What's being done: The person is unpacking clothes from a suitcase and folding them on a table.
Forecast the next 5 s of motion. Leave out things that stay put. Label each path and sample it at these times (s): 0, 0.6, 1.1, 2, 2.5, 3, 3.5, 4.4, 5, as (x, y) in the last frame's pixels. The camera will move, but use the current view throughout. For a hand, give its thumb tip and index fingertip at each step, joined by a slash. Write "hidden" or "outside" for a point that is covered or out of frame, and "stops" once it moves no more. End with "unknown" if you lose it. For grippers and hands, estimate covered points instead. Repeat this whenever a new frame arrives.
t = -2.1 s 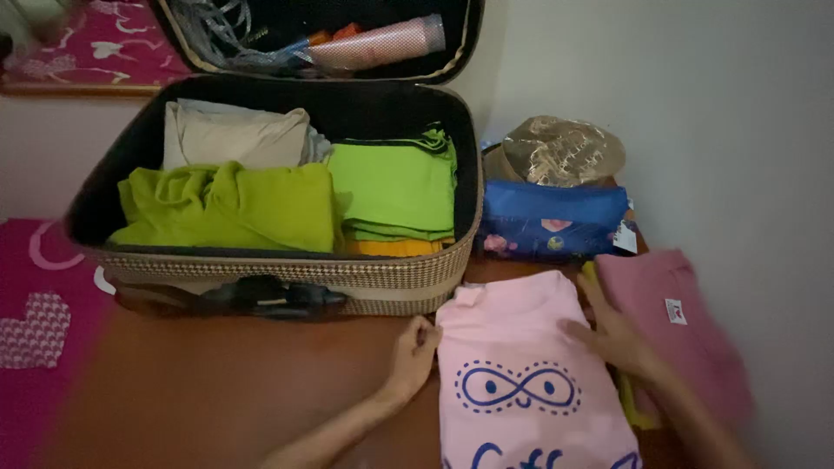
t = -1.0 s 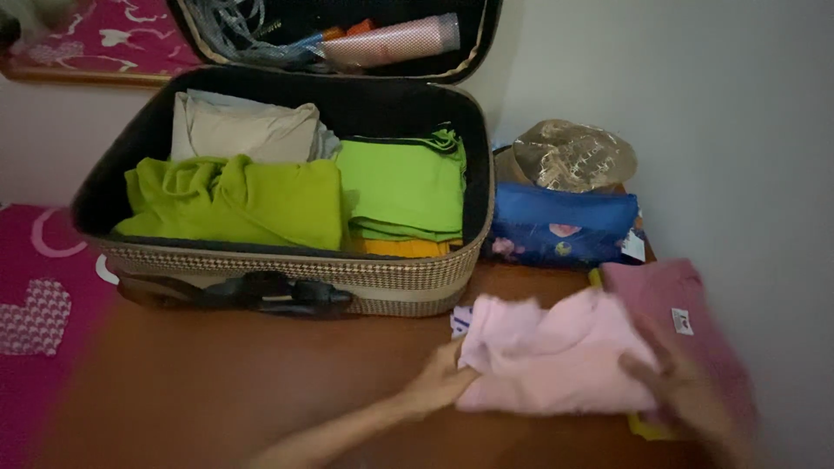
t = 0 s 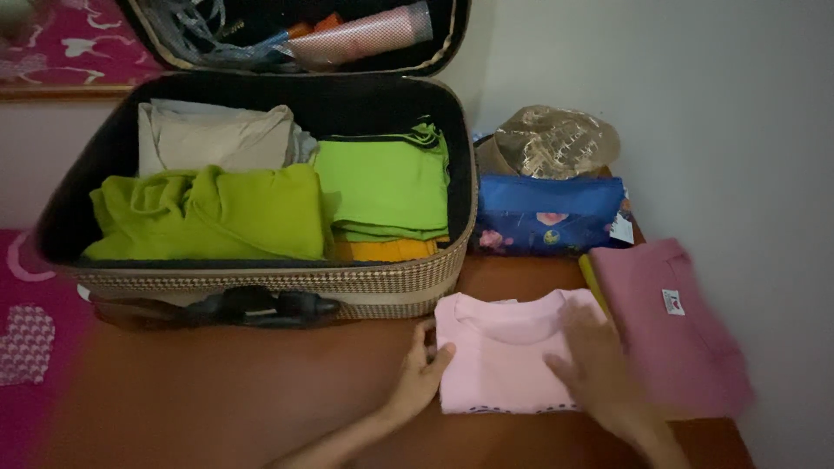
dark pink T-shirt with label: (671, 328) (671, 328) (671, 328) (674, 323) (697, 309) (567, 336) (532, 352) (534, 360) (530, 368)
left hand: (452, 345)/(441, 322) (470, 371)/(464, 320) (471, 369)/(464, 314) (471, 370)/(463, 314) (442, 332)/(452, 315) (417, 315)/(438, 313) (424, 321)/(429, 315) (430, 323)/(438, 318) (441, 328)/(441, 315)
right hand: (558, 352)/(571, 304) (545, 348)/(561, 302) (566, 379)/(579, 335) (718, 389)/(710, 394) (709, 375)/(730, 351) (651, 366)/(657, 331) (604, 353)/(615, 327) (596, 362)/(611, 344) (588, 374)/(599, 345)

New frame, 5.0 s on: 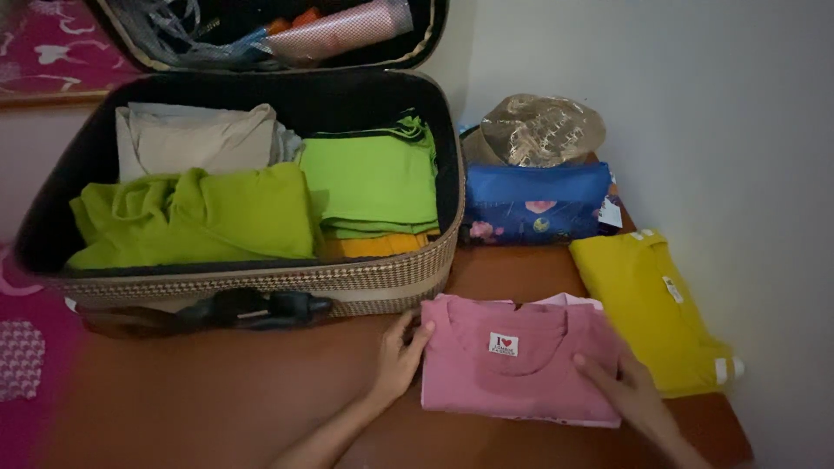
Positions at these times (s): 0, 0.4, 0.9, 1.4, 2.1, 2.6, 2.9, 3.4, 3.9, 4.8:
light pink printed T-shirt: (567, 302) (567, 302) (568, 304) (570, 302) (588, 274) (642, 245) (668, 240) (676, 240) (681, 239) (611, 297)
dark pink T-shirt with label: (519, 358) (517, 358) (515, 360) (514, 360) (541, 336) (570, 298) (585, 286) (594, 280) (596, 276) (663, 255)
left hand: (430, 323)/(430, 310) (431, 323)/(427, 310) (430, 322)/(429, 315) (429, 322)/(428, 312) (419, 316)/(423, 310) stops
right hand: (578, 361)/(588, 332) (578, 359)/(597, 325) (583, 352)/(579, 337) (564, 364)/(564, 333) (601, 342)/(597, 305) (632, 315)/(643, 277) (647, 302)/(651, 262) (652, 301)/(656, 265) (660, 299)/(665, 262) (699, 316)/(709, 277)

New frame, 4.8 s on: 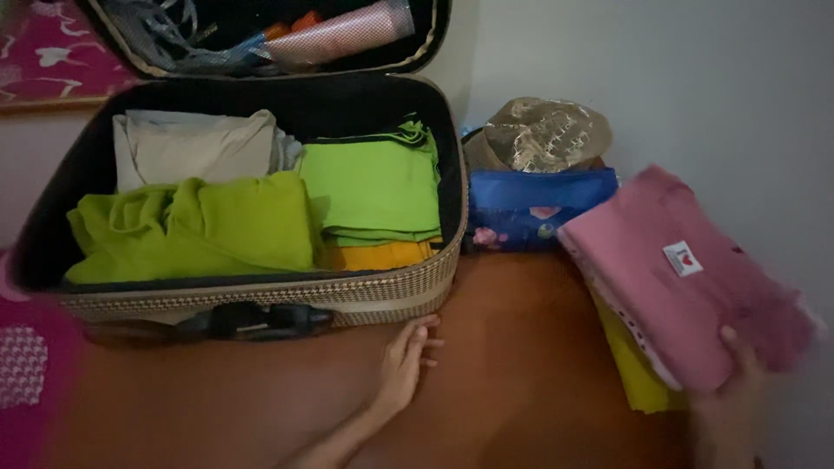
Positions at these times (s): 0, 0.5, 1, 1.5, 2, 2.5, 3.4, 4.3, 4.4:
light pink printed T-shirt: (625, 319) (633, 326) (574, 320) stops
dark pink T-shirt with label: (680, 278) (689, 299) (653, 311) (572, 311) stops
left hand: (419, 327)/(435, 318) (420, 326)/(435, 318) (413, 327)/(428, 321) (414, 329)/(430, 324) (385, 360)/(395, 344) (144, 153)/(144, 137) (278, 237)/(232, 212) (274, 218)/(252, 195) (262, 208)/(243, 185)
right hand: (711, 332)/(721, 291) (694, 354)/(711, 325) (711, 374)/(743, 344) (651, 341)/(702, 309) (524, 291)/(560, 249) (512, 294)/(532, 261) (508, 301)/(529, 265) stops

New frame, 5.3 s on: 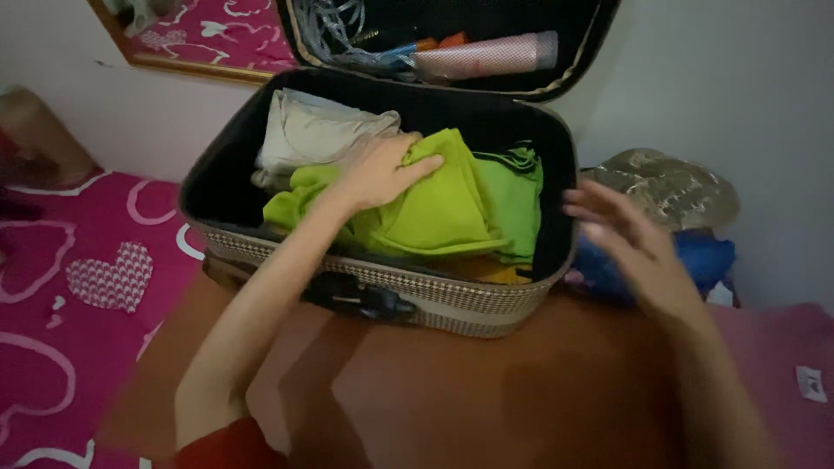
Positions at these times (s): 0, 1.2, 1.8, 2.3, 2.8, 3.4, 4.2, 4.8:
olive green FEARLESS hoodie: (397, 202) (529, 181) (617, 401) (598, 390) (600, 397) (581, 424) (669, 458) (606, 430)
left hand: (437, 164)/(419, 150) (304, 175)/(301, 170) (315, 159)/(311, 152) (370, 303)/(376, 295) (458, 366)/(468, 347) (457, 361)/(471, 342) (518, 452)/(546, 402) (513, 439)/(519, 373)
right hand: (588, 229)/(584, 181) (601, 215)/(596, 204) (714, 426)/(711, 397) (680, 409)/(747, 365) (635, 410)/(669, 341) outside/(634, 462) (830, 449)/(817, 394) (647, 380)/(651, 345)

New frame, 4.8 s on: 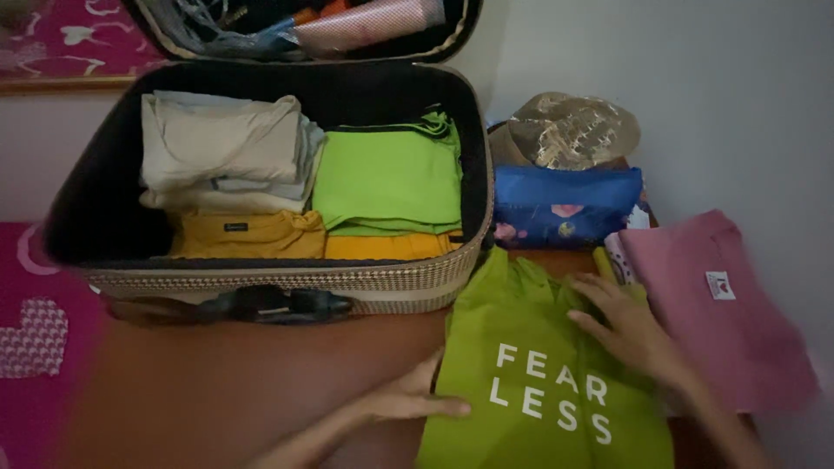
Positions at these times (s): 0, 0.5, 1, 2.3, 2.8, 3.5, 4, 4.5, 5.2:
left hand: (465, 406)/(464, 339) (446, 382)/(453, 351) (441, 380)/(455, 354) (446, 376)/(455, 349) (444, 401)/(462, 366) (460, 426)/(462, 351) (458, 415)/(432, 331) (457, 432)/(468, 386) (459, 356)/(457, 330)
right hand: (575, 315)/(574, 282) (597, 162)/(631, 122) (567, 157)/(626, 102) (561, 277)/(563, 243) (557, 324)/(567, 272) (535, 327)/(556, 293) (583, 283)/(606, 235) (619, 344)/(629, 327) (621, 380)/(626, 361)

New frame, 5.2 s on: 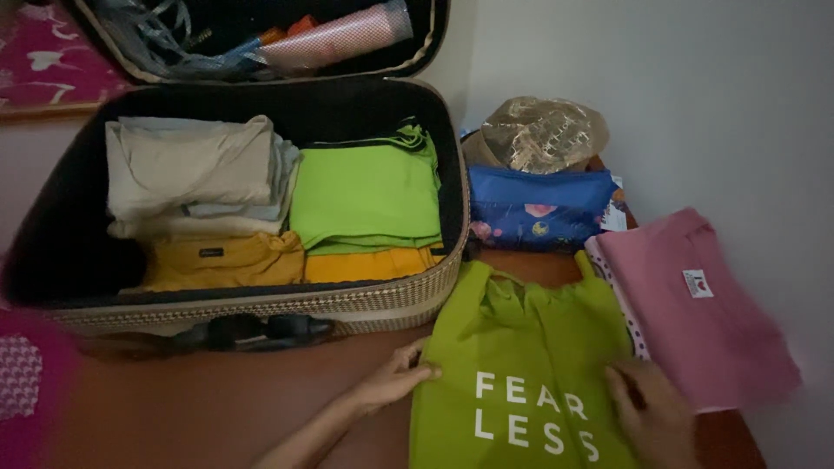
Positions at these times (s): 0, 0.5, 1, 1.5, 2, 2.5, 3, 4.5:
left hand: (441, 367)/(440, 341) (446, 349)/(428, 330) (440, 343)/(435, 333) (434, 343)/(434, 335) (442, 355)/(424, 325) (440, 362)/(432, 327) (438, 366)/(428, 335) (440, 363)/(434, 326)
right hand: (602, 380)/(607, 361) (607, 377)/(620, 362) (612, 357)/(605, 354) (629, 359)/(616, 363) (624, 363)/(618, 355) (607, 355)/(608, 345) (610, 381)/(582, 351) (589, 448)/(549, 439)

